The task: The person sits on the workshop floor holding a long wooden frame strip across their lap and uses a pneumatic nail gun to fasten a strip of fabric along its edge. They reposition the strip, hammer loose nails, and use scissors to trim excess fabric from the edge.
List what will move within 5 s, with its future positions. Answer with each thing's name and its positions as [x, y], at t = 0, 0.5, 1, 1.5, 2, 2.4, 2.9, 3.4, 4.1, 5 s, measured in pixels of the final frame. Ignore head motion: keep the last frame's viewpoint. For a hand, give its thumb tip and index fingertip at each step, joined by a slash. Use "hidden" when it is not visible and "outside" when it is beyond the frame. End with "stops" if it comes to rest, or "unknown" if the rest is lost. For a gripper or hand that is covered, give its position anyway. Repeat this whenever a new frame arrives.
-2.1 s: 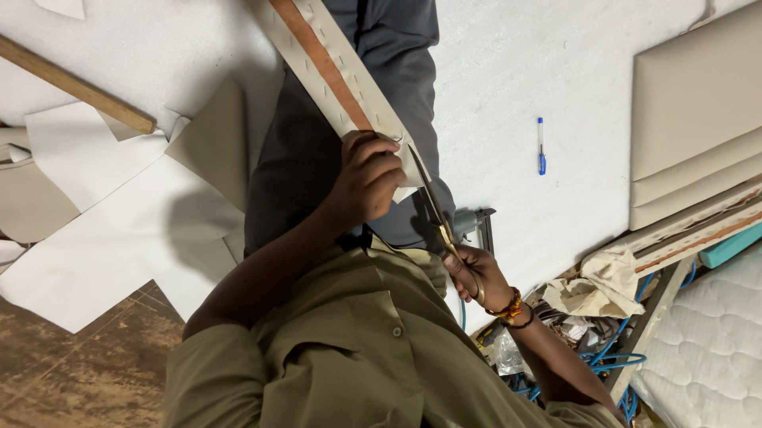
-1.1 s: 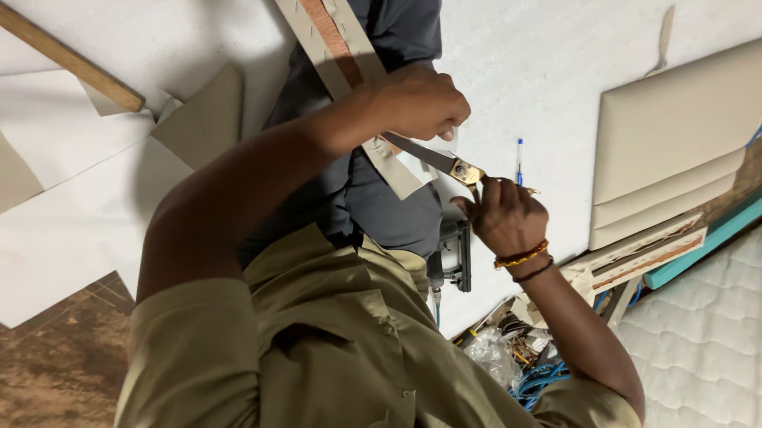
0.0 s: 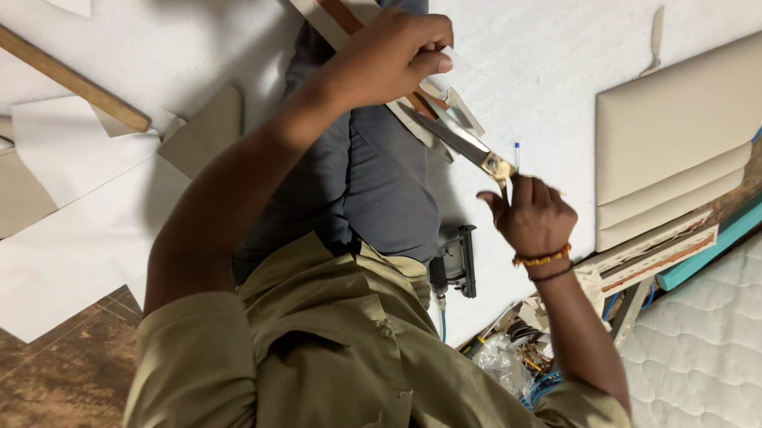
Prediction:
beige fabric-covered wooden strip: [355, 29] [349, 17] [353, 14] [396, 64] [376, 44] [369, 41] [371, 45] [375, 43] [358, 37] outside
large brass-handled scissors: [493, 164] [511, 141] [478, 110] [524, 209] [488, 213] [491, 195] [487, 198] [424, 248] [400, 201] [471, 207]
left hand: [450, 58]/[440, 52] [463, 55]/[452, 49] [486, 45]/[475, 36] unknown
right hand: [476, 191]/[516, 187] [495, 168]/[540, 162] [475, 133]/[507, 140] [504, 242]/[518, 242] [480, 247]/[498, 238] [485, 227]/[507, 219] [484, 226]/[509, 230] [466, 274]/[421, 285] [423, 223]/[400, 249] [481, 231]/[449, 238]

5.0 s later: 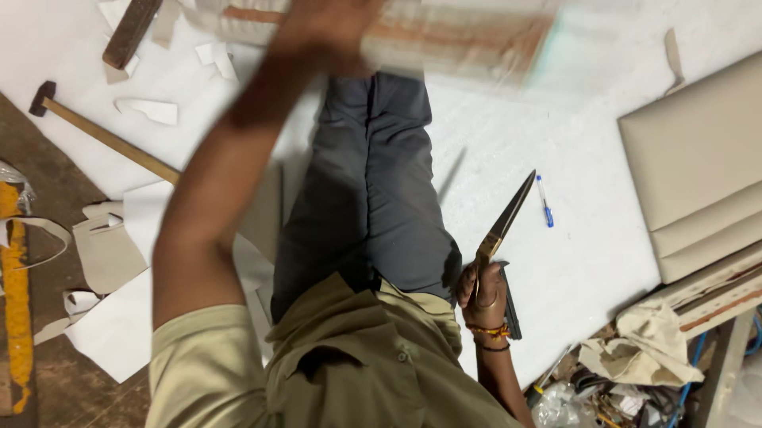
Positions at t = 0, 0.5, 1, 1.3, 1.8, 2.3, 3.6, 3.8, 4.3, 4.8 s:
beige fabric-covered wooden strip: [381, 33] [377, 106] [373, 174] [365, 161] [359, 147] [362, 152] [362, 142] [364, 140] [366, 137] [372, 163]
large brass-handled scissors: [489, 244] [469, 256] [463, 308] [462, 335] [438, 291] [434, 292] [498, 267] [483, 245] [465, 221] [499, 254]
right hand: [501, 267]/[472, 277] [479, 283]/[457, 295] [480, 338]/[467, 354] [492, 372]/[459, 372] [463, 326]/[435, 333] [446, 316]/[435, 332] [480, 302]/[514, 294] [469, 272]/[508, 266] [464, 239]/[490, 240] [489, 285]/[506, 290]

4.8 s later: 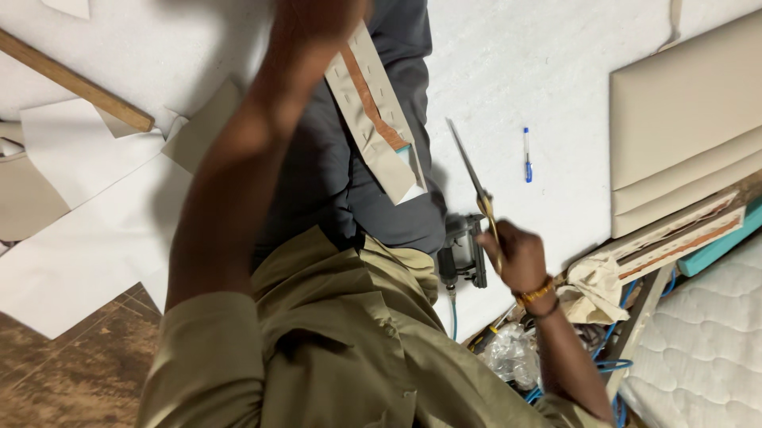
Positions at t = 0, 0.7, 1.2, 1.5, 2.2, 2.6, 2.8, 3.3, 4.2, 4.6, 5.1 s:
beige fabric-covered wooden strip: [363, 93] [365, 93] [370, 88] [374, 88] [374, 86] [375, 76] [362, 64] [363, 68] [374, 39] [364, 39] [363, 41]
large brass-handled scissors: [486, 204] [440, 266] [431, 238] [434, 241] [431, 241] [440, 270] [430, 274] [418, 266] [396, 209] [390, 213] [387, 217]
left hand: [404, 42]/[417, 25] [406, 183]/[418, 167] [411, 183]/[420, 164] [414, 182]/[420, 165] [419, 177]/[416, 160] [442, 159]/[450, 136] [420, 154]/[423, 127] [400, 146]/[408, 137] [383, 133]/[394, 133] [369, 131]/[381, 126] [380, 112]/[382, 105]
right hand: [474, 236]/[488, 241] [447, 296]/[450, 301] [438, 266]/[433, 270] [436, 263]/[436, 273] [433, 267]/[431, 272] [455, 298]/[442, 310] [445, 304]/[430, 311] [433, 294]/[425, 309] [427, 228]/[398, 257] [416, 231]/[396, 259] [421, 234]/[392, 263]

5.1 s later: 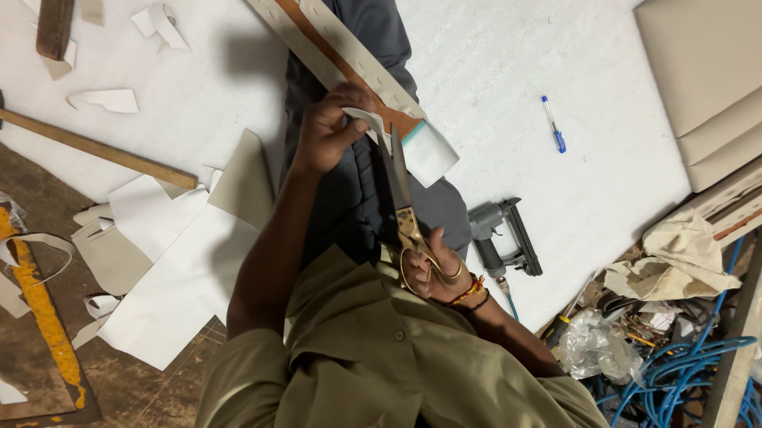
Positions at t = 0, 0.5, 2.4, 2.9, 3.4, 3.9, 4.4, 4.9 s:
beige fabric-covered wooden strip: [339, 64] [343, 63] hidden [27, 159] [134, 142] [275, 156] [323, 155] [320, 156]
large brass-handled scissors: [406, 220] [406, 196] [488, 117] stops
left hand: [367, 123]/[367, 117] [390, 137]/[392, 129] unknown
right hand: [445, 230]/[421, 264] [458, 196]/[424, 238] [425, 113]/[449, 82] [326, 100]/[314, 67] [343, 119]/[345, 86] [289, 111]/[309, 114] [302, 91]/[325, 99] [298, 122]/[297, 120]

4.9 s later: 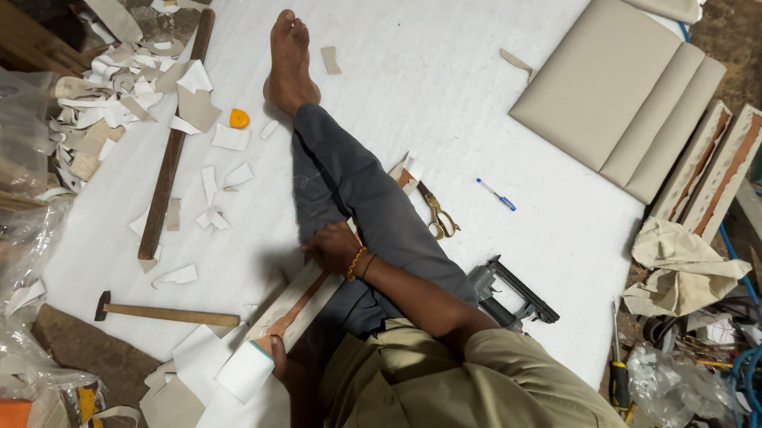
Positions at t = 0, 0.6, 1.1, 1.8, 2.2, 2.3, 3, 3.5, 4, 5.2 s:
beige fabric-covered wooden strip: [326, 271] [328, 272] [329, 269] [328, 268] [326, 267] [326, 268] [327, 267] [319, 273] [247, 324] [324, 249]
left hand: [272, 338]/[290, 317] [273, 339]/[296, 323] [273, 338]/[294, 316] [273, 337]/[289, 312] [270, 338]/[285, 313] [271, 338]/[286, 313] [271, 336]/[283, 309] [250, 330]/[252, 308] [195, 416]/[112, 401] [441, 287]/[434, 248]
right hand: [305, 250]/[305, 250] [301, 250]/[314, 252] [300, 252]/[313, 254] [297, 253]/[313, 252] [294, 254]/[312, 253] [295, 253]/[312, 253] [293, 254]/[311, 253] [290, 250]/[310, 255] [217, 281]/[230, 283] [346, 230]/[331, 237]

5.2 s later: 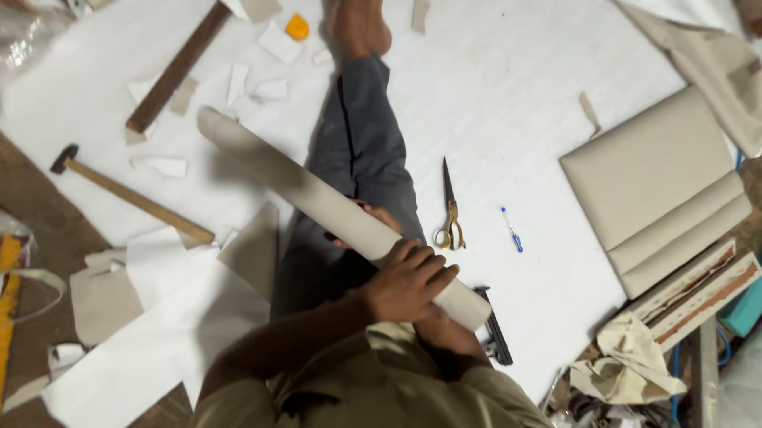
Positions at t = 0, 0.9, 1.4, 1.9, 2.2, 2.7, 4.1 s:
beige fabric-covered wooden strip: [339, 216] [328, 201] [313, 206] [325, 222] [329, 219] [325, 211] [332, 213]
left hand: [443, 309]/[455, 270] [418, 298]/[414, 291] [412, 293]/[415, 282] [405, 305]/[412, 293] [410, 301]/[415, 295] [404, 304]/[412, 294] [414, 297]/[414, 281]
right hand: [367, 206]/[346, 204] [443, 252]/[431, 255] [437, 303]/[444, 300] [425, 317]/[426, 312] [426, 312]/[425, 305] [415, 307]/[418, 303] [426, 295]/[422, 290]

